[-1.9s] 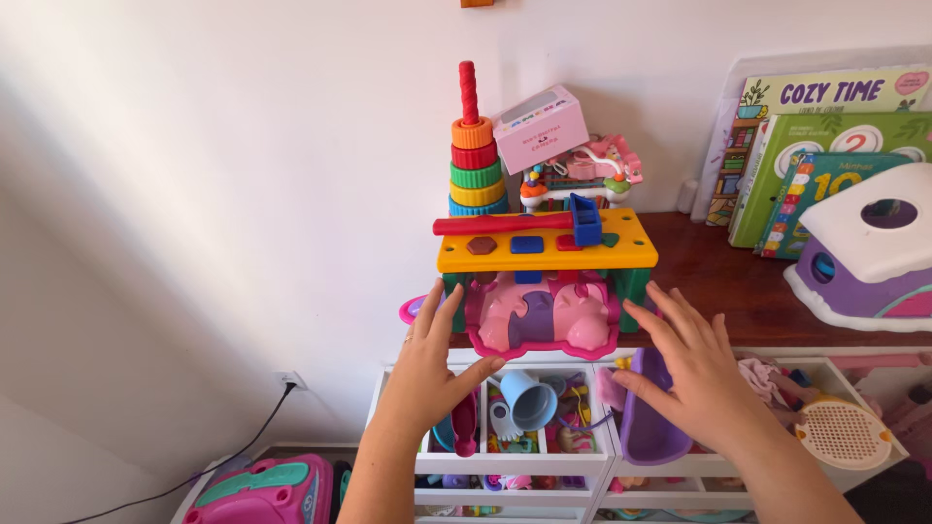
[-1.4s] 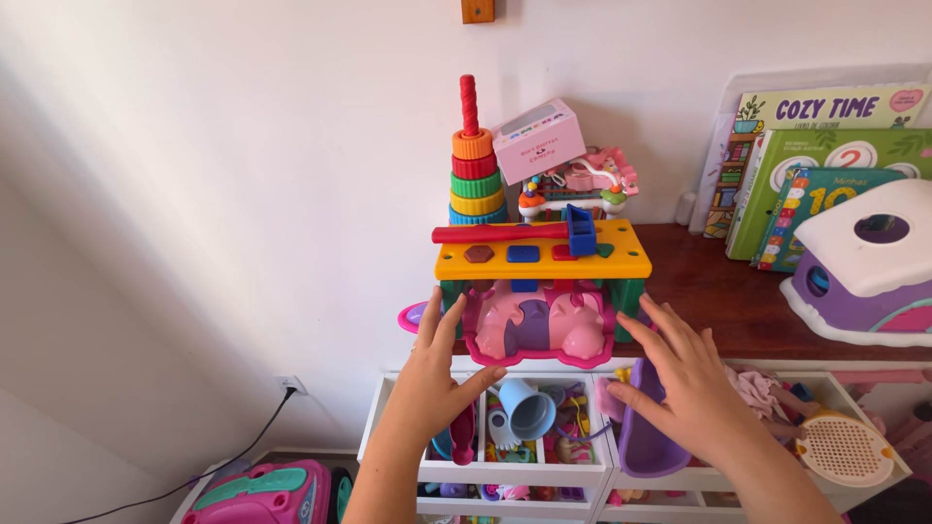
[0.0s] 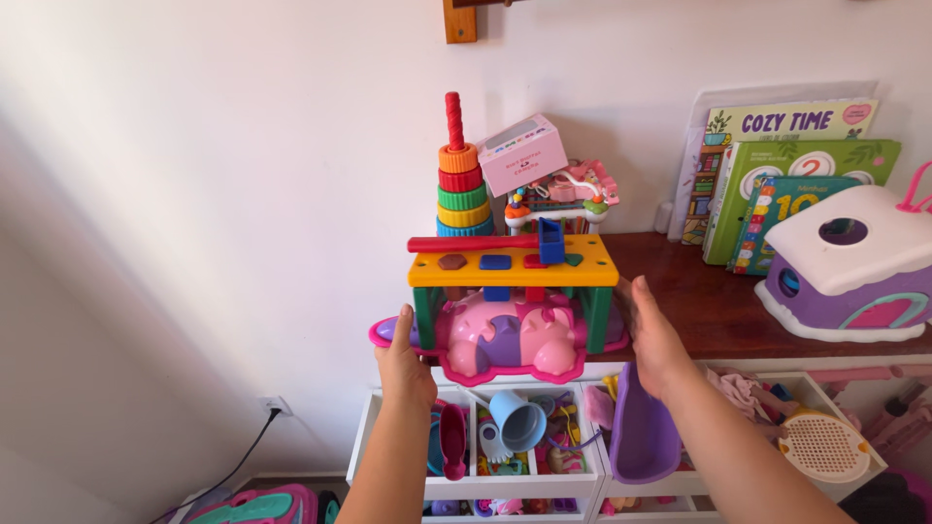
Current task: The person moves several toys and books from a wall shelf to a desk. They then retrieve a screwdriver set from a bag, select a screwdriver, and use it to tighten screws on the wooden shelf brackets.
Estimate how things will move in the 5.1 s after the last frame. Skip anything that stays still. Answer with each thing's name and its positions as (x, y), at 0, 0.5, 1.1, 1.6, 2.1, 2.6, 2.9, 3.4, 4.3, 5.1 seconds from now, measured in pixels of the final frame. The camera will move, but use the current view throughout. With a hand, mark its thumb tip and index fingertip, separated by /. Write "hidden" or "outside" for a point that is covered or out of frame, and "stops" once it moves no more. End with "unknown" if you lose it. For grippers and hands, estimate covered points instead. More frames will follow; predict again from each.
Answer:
yellow hammer bench toy with pink puzzle tray: (511, 294) (484, 310) (484, 324) (481, 329) (452, 353) outside outside hidden hidden hidden
left hand: (404, 310)/(405, 315) (368, 335)/(378, 329) (378, 359)/(364, 358) (345, 372)/(364, 351) (309, 407)/(313, 387) outside unknown
right hand: (642, 280)/(607, 277) (583, 342)/(586, 320) (559, 357)/(586, 325) (561, 370)/(587, 328) (540, 385)/(565, 339) (372, 523)/(377, 450) outside unknown

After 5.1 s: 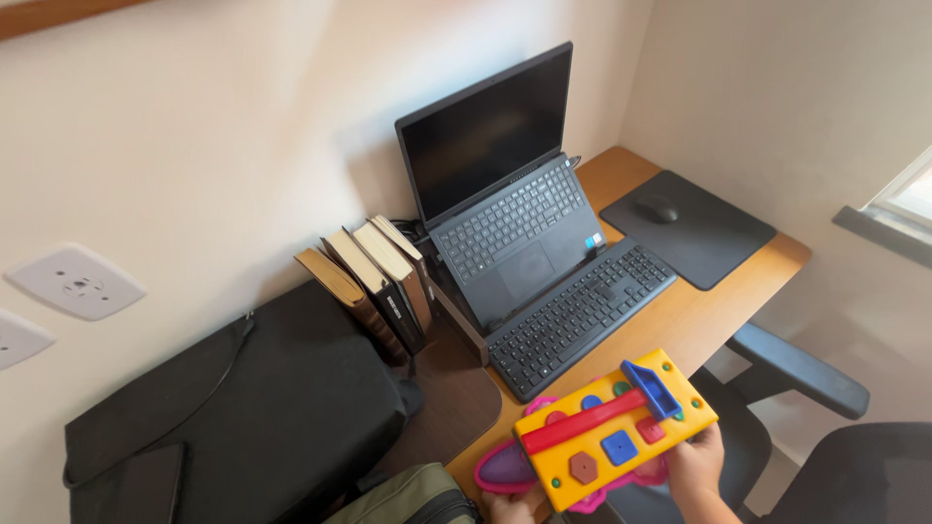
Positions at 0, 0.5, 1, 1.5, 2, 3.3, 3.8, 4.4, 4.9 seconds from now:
yellow hammer bench toy with pink puzzle tray: (609, 434) (616, 431) (604, 450) outside stops
left hand: (565, 413)/(539, 395) (544, 514)/(493, 505) (534, 505)/(500, 506) outside/(592, 477) unknown
right hand: (657, 410)/(679, 392) (671, 421)/(695, 396) (679, 465)/(703, 426) outside/(891, 520) unknown

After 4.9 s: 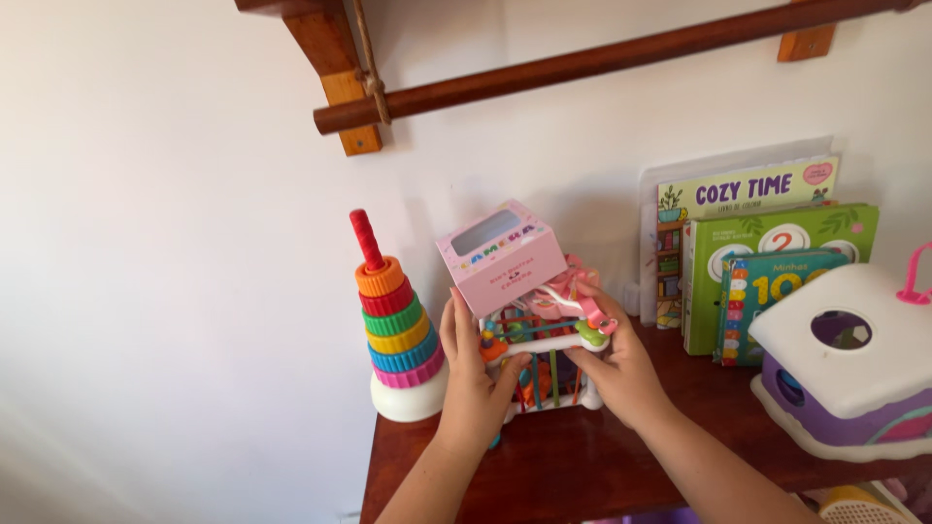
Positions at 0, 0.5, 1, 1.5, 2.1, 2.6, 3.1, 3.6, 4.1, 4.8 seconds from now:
activity cube with pink camera box: (527, 313) (444, 357) outside hidden hidden hidden hidden hidden hidden hidden
left hand: (522, 356)/(449, 287) (451, 445)/(342, 375) unknown
right hand: (567, 352)/(578, 287) (518, 411)/(522, 326) outside unknown

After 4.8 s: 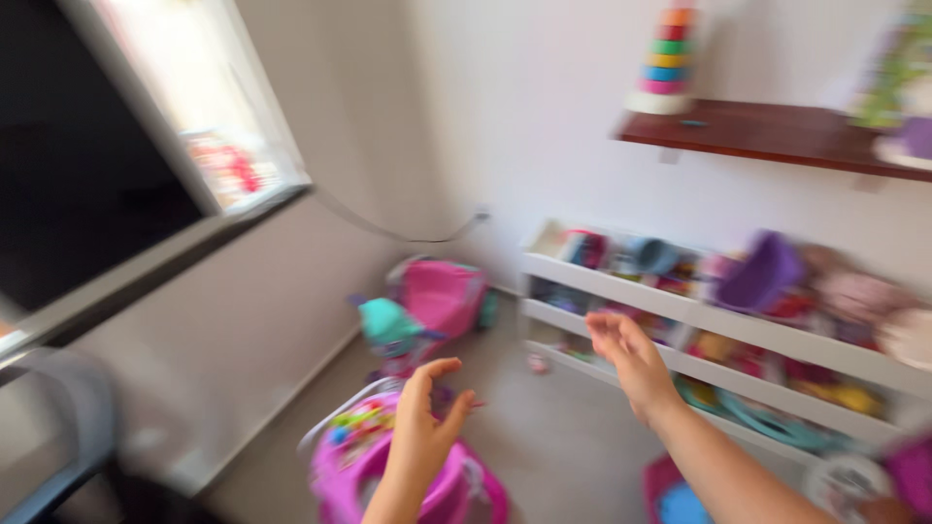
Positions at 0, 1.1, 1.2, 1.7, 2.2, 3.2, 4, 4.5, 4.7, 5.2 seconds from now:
rainbow ring stacker: (667, 64) (667, 64) (667, 105) (666, 101) (567, 118) outside hidden hidden hidden hidden
small teal toy piece: (693, 124) (693, 124) (689, 185) hidden hidden (323, 493) hidden hidden hidden hidden
left hand: (470, 401)/(454, 368) (683, 24)/(669, 4) (689, 23)/(678, 10) (682, 22)/(682, 16) (577, 41)/(572, 28) outside unknown
right hand: (600, 338)/(590, 322) (676, 157)/(679, 140) (679, 162)/(679, 155) (691, 141)/(686, 134) (632, 165)/(618, 158) (321, 490)/(302, 497) unknown

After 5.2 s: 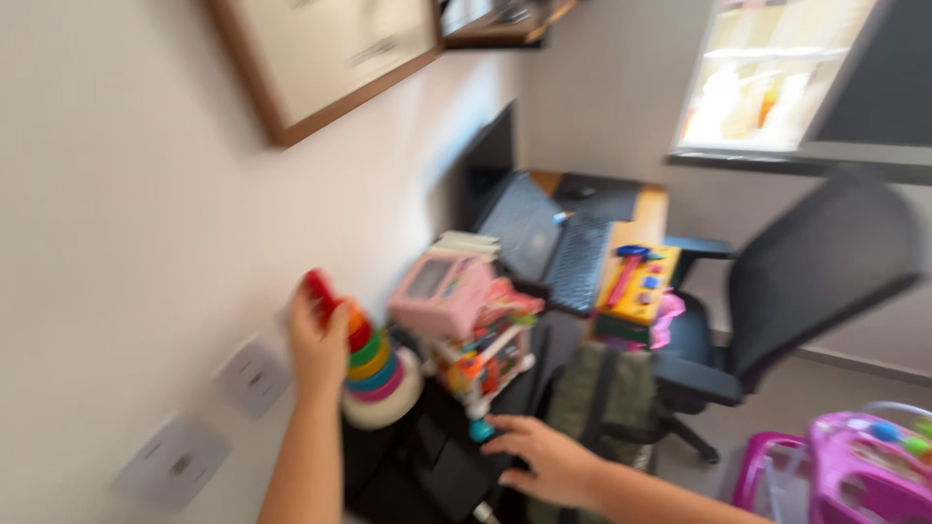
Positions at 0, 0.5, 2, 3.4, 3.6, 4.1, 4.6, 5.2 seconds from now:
rainbow ring stacker: (367, 362) hidden hidden hidden (420, 216) stops
purple and white toy house: hidden hidden hidden hidden outside (700, 265) (632, 202) (607, 128)
left hand: (342, 301)/(307, 272) (707, 366)/(712, 324) unknown
right hand: (508, 481)/(487, 451) (756, 482)/(748, 440) unknown

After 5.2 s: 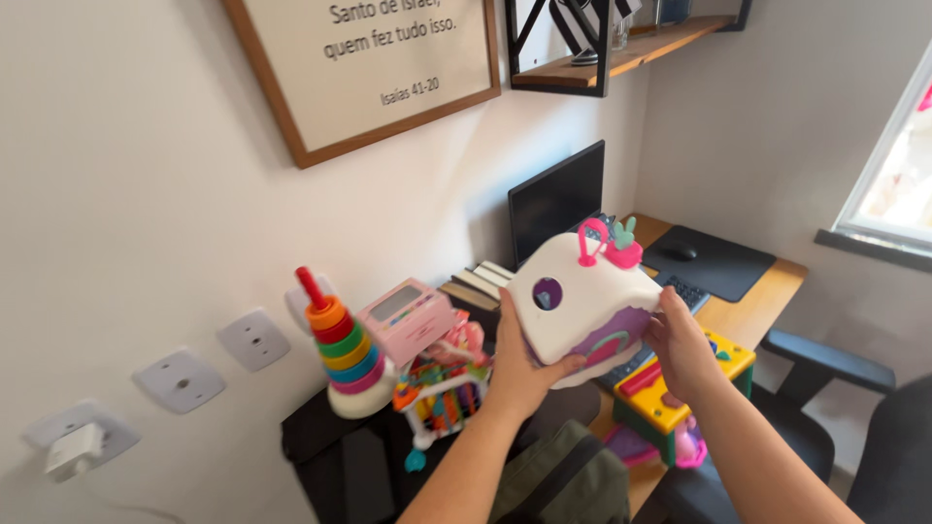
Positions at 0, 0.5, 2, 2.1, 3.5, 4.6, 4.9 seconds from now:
purple and white toy house: (584, 309) (566, 300) (565, 324) (563, 310) hidden hidden hidden
left hand: (584, 362)/(499, 287) (563, 341)/(504, 293) (570, 371)/(532, 318) (571, 367)/(533, 311) outside unknown
right hand: (669, 295)/(641, 296) (623, 277)/(609, 281) (612, 323)/(604, 299) (617, 318)/(608, 294) unknown

